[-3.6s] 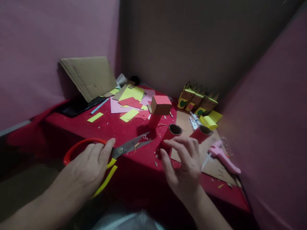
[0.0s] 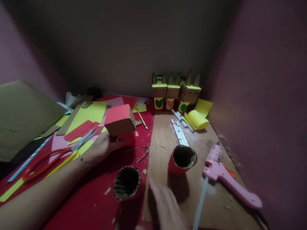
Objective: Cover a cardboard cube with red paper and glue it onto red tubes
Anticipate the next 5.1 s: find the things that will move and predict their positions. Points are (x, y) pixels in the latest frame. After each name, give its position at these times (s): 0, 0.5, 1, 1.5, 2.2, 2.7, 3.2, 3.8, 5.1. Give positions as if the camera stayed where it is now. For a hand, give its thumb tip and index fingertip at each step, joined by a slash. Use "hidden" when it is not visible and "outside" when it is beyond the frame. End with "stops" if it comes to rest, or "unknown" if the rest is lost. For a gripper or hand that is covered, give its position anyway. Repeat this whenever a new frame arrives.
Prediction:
red cardboard tube: (128, 183) (128, 183) (128, 183) (131, 187) (103, 219) (106, 216) (111, 206) (118, 206) (105, 229)
red-topped cardboard cube on a red tube: (121, 125) (124, 126) (121, 123) (130, 121) (118, 125) stops
left hand: (130, 140)/(129, 134) (132, 143)/(131, 134) (133, 140)/(128, 134) (135, 141)/(129, 131) (102, 154)/(111, 151) (119, 191)/(137, 159) (113, 219)/(138, 169) (118, 224)/(141, 170) outside/(137, 199)

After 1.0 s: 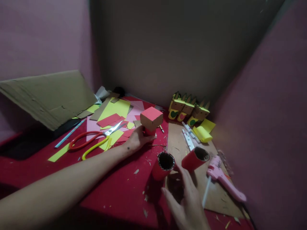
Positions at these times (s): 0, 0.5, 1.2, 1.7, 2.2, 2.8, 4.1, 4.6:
red cardboard tube: (163, 166) (162, 167) (164, 171) (166, 170) (165, 167) (170, 168) (170, 174) (169, 176)
left hand: (155, 137)/(150, 132) (155, 138)/(151, 129) (151, 138)/(152, 138) (162, 164)/(169, 148) (161, 178)/(170, 154) (166, 181)/(174, 155) (163, 195)/(172, 172) (159, 202)/(173, 172)
right hand: (166, 185)/(172, 164) (156, 171)/(163, 155) (161, 174)/(161, 154) (167, 177)/(162, 158) (153, 188)/(160, 156) (158, 183)/(161, 158) (153, 204)/(155, 167) (147, 207)/(153, 169)

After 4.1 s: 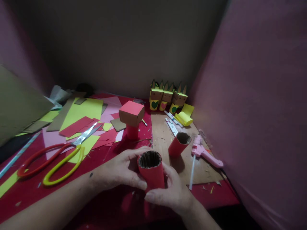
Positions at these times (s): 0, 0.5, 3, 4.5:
red cardboard tube: (152, 171) (151, 172) (147, 157) (149, 161)
pink hot glue gun: (202, 151) (202, 151) (218, 199) (191, 184)
left hand: (149, 194)/(157, 166) (146, 202)/(158, 165) (153, 164)/(154, 152) (151, 163)/(154, 153)
right hand: (139, 208)/(138, 166) (133, 213)/(136, 169) (197, 188)/(191, 171) (177, 174)/(168, 167)

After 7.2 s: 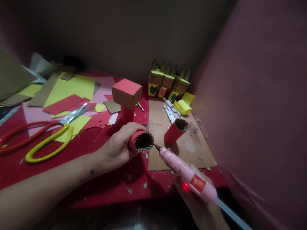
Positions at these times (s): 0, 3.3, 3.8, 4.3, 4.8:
pink hot glue gun: (187, 174) hidden hidden (185, 186) (184, 188)

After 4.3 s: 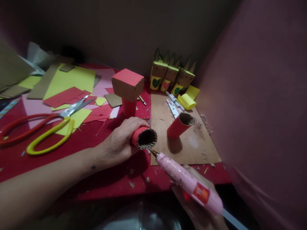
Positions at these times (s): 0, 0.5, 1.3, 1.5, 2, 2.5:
right hand: (174, 182)/(169, 182) (171, 184)/(169, 186) (174, 185)/(168, 179) (173, 186)/(167, 180) (169, 186)/(166, 185) (174, 189)/(167, 182)

